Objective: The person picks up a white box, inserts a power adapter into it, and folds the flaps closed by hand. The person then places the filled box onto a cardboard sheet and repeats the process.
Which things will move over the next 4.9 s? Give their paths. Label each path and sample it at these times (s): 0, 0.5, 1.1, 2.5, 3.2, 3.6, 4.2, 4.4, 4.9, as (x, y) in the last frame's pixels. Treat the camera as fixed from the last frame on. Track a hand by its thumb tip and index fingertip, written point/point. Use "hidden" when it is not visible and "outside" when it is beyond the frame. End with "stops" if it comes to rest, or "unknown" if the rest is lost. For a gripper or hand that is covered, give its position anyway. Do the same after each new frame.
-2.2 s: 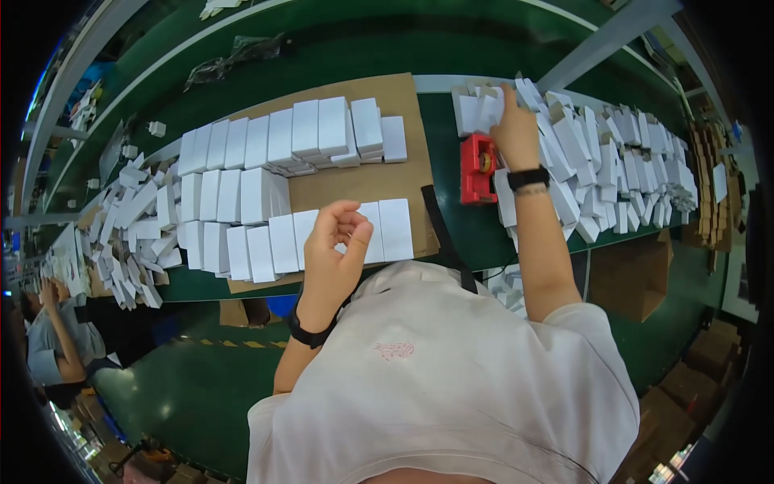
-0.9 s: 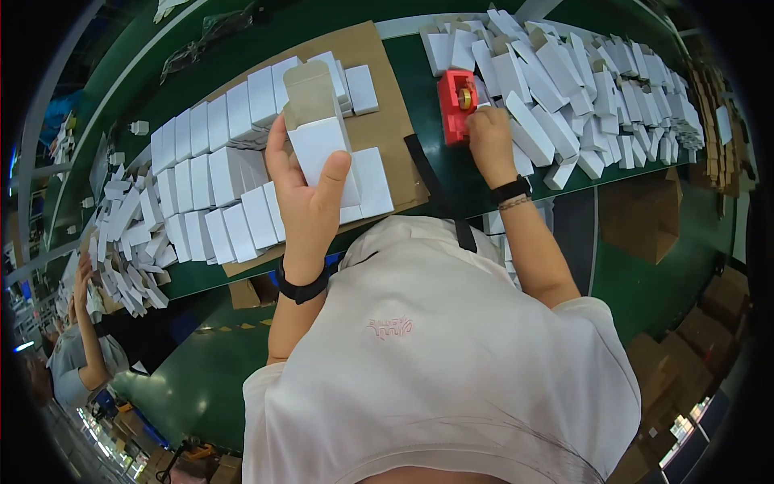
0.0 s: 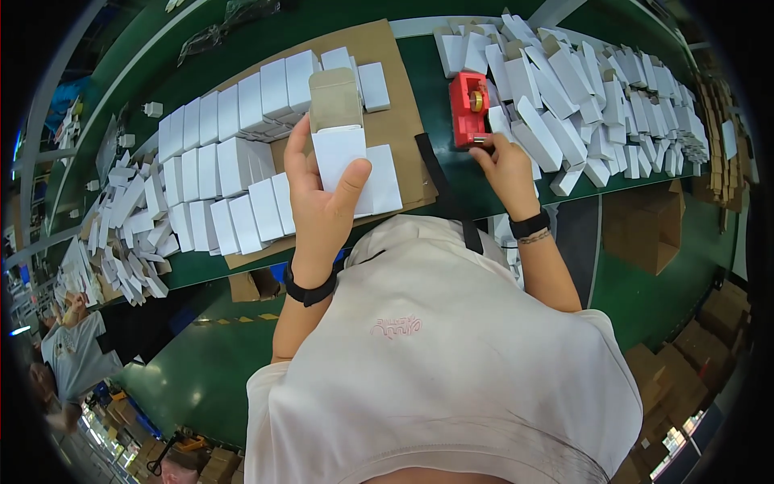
small white box: (339, 145) (359, 144) (333, 169) (351, 187) (354, 192) (354, 180) (366, 81) (366, 82) (356, 100)
left hand: (369, 160)/(309, 119) (386, 163)/(328, 113) (353, 180)/(294, 125) (381, 199)/(332, 158) (390, 210)/(323, 164) (392, 196)/(328, 153) (269, 224)/(246, 220) (250, 261)/(230, 265) (242, 284)/(233, 287)
right hand: (483, 151)/(488, 141) (492, 164)/(490, 161) (478, 98)/(482, 75) (373, 172)/(362, 151) (379, 164)/(354, 147) (381, 181)/(355, 155) (364, 57)/(357, 55) (372, 60)/(368, 49) (450, 73)/(450, 52)

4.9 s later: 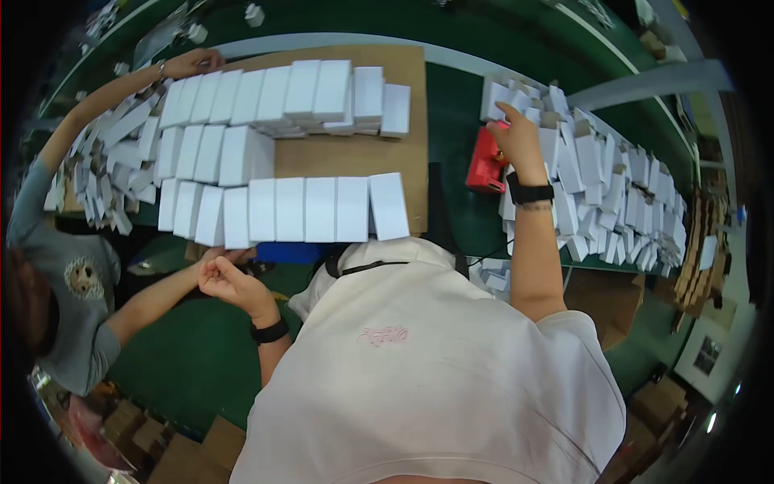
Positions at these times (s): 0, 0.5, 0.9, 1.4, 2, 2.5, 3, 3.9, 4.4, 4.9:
small white box: hidden hidden hidden hidden hidden (522, 98) (513, 94) (386, 126) (353, 209) (358, 220)
brown cardboard sheet: (296, 154) (296, 154) (281, 168) stops
left hand: (219, 259)/(209, 258) (220, 262)/(217, 260) (240, 244)/(245, 227) (240, 239)/(248, 223) (234, 250)/(247, 237) (205, 207)/(180, 199) (260, 205)/(229, 192) (406, 161)/(349, 99) (363, 211)/(358, 152) (404, 236)/(351, 159)
right hand: (489, 127)/(496, 106) (465, 105)/(472, 90) (424, 197)/(420, 169) (405, 212)/(399, 186) (437, 185)/(444, 155) (504, 110)/(520, 99) (500, 109)/(519, 88) (383, 181)/(435, 113) (384, 197)/(375, 159) (398, 211)/(382, 190)

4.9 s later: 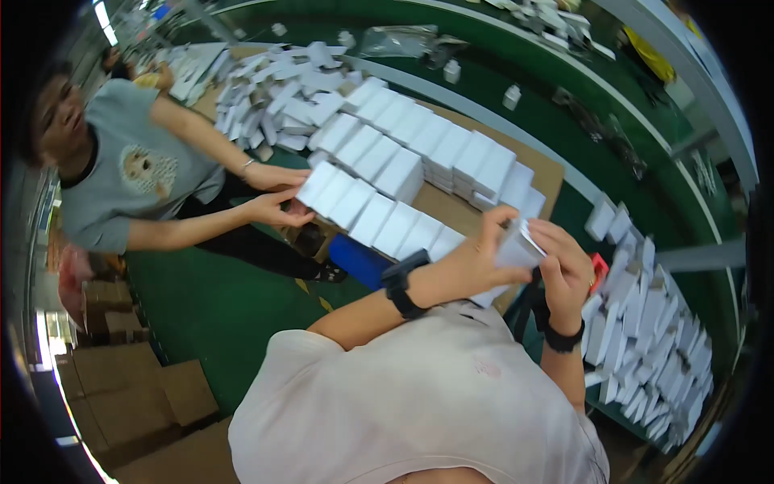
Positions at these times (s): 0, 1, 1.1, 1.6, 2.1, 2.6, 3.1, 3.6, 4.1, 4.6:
small white box: (518, 246) (537, 201) (519, 180) (510, 174) stops
small white box: hidden hidden hidden (318, 107) (318, 107) (315, 91) (439, 179) (490, 224) (486, 217) (495, 226)
white power adapter: (512, 97) (512, 97) (512, 97) (512, 97) (526, 99) (559, 92) (463, 59) (537, 215) (496, 212) hidden
left hand: (523, 282)/(511, 211) (456, 223)/(439, 186) (394, 213)/(377, 193) (343, 224)/(326, 214) (267, 165)/(252, 152) (318, 106)/(305, 89) (450, 209)/(418, 164) (498, 244)/(478, 194) (502, 242)/(474, 177) (510, 252)/(486, 195)
right hand: (540, 255)/(534, 237) (554, 189)/(549, 179) (537, 166)/(530, 158) (532, 110)/(542, 95) (542, 105)/(548, 100) (601, 127)/(595, 117) (563, 139)/(558, 104) (517, 219)/(538, 191) (522, 214)/(531, 180) (523, 226)/(515, 211)

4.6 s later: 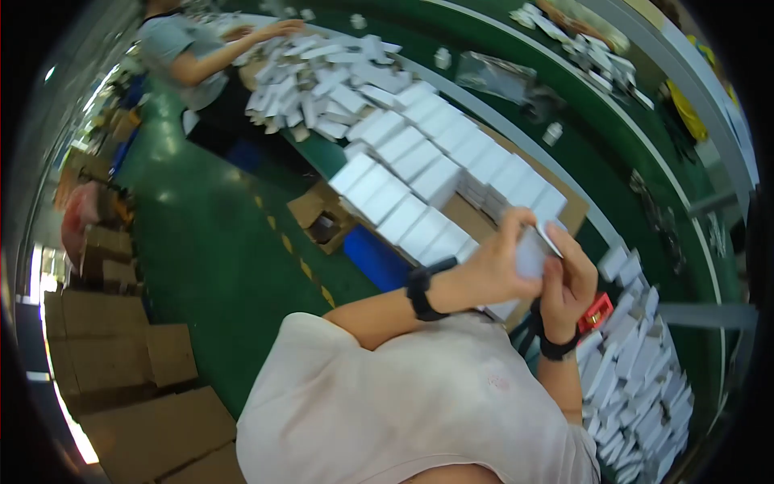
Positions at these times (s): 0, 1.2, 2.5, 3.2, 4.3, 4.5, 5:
small white box: (533, 250) (567, 229) (557, 234) stops
small white box: hidden (394, 122) (431, 113) (524, 237) (530, 247) (522, 243) (522, 248)
white power adapter: (553, 133) (553, 133) (616, 147) (542, 223) hidden hidden hidden
left hand: (539, 278)/(529, 220) (395, 145)/(378, 126) (437, 131)/(416, 92) (542, 259)/(525, 201) (539, 273)/(525, 216) (523, 269)/(516, 210) (530, 269)/(530, 219)
right hand: (557, 256)/(552, 241) (583, 222)/(578, 215) (626, 167)/(632, 138) (564, 256)/(579, 229) (547, 256)/(547, 231) (540, 250)/(539, 223) (544, 262)/(544, 239)

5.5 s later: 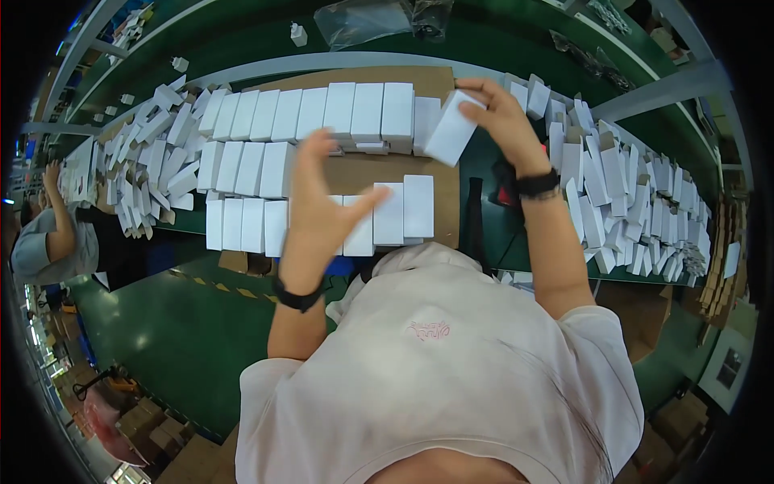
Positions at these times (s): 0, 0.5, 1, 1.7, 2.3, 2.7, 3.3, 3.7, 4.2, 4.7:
small white box: (453, 128) (428, 116) stops
small white box: hidden hidden (206, 107) (164, 132) (411, 249) (413, 222) (422, 220) (407, 192) (431, 190) (434, 198)
white power adapter: (299, 35) (299, 35) (321, 34) (421, 37) (454, 229) (524, 196) (437, 204) (413, 184) hidden hidden
left hand: (377, 190)/(325, 133) (178, 174)/(160, 167) (203, 125)/(196, 103) (193, 148)/(185, 148) (392, 204)/(388, 154) (455, 254)/(396, 180) (449, 231)/(400, 177) (434, 211)/(401, 169) (451, 216)/(413, 154) (448, 227)/(414, 156)
right hand: (457, 109)/(451, 89) (416, 39)/(410, 30) (332, 30)/(319, 31) (433, 12)/(399, 18) (475, 253)/(433, 189) (516, 225)/(494, 145) (472, 192)/(471, 162) (446, 193)/(437, 168) (453, 204)/(453, 177) (468, 185)/(454, 160)

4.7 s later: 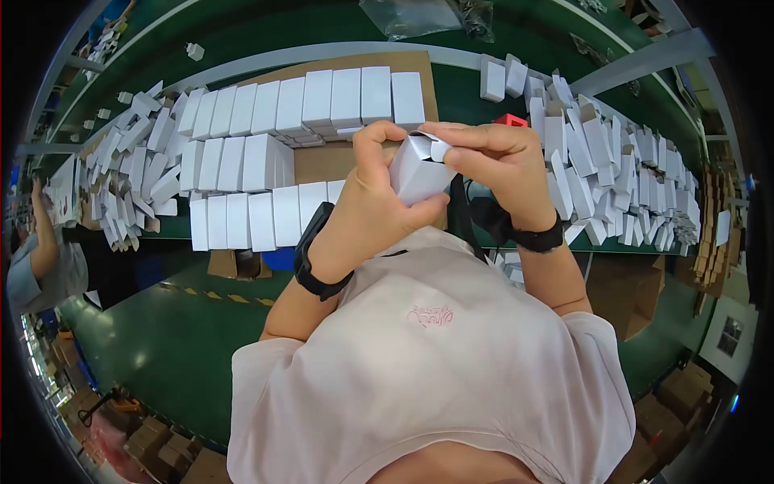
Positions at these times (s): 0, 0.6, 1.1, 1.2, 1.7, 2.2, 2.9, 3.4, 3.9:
small white box: (421, 169) (429, 169) (434, 119) (434, 121) (432, 114) stops
small white box: (492, 80) (492, 80) (492, 80) (492, 80) (492, 80) (488, 74) (403, 109) (430, 174) (437, 177)
left hand: (438, 200)/(397, 131) (447, 198)/(403, 130) (239, 189)/(226, 182) (224, 201)/(214, 196) (190, 199)/(181, 198) (235, 194)/(226, 190) (405, 156)/(344, 95) (447, 176)/(421, 133) (457, 194)/(414, 141)
right hand: (454, 155)/(438, 131) (447, 169)/(438, 147) (435, 98)/(431, 96) (431, 100)/(426, 97) (475, 60)/(474, 44) (486, 82)/(497, 62) (415, 143)/(448, 64) (449, 181)/(439, 135) (465, 167)/(445, 139)

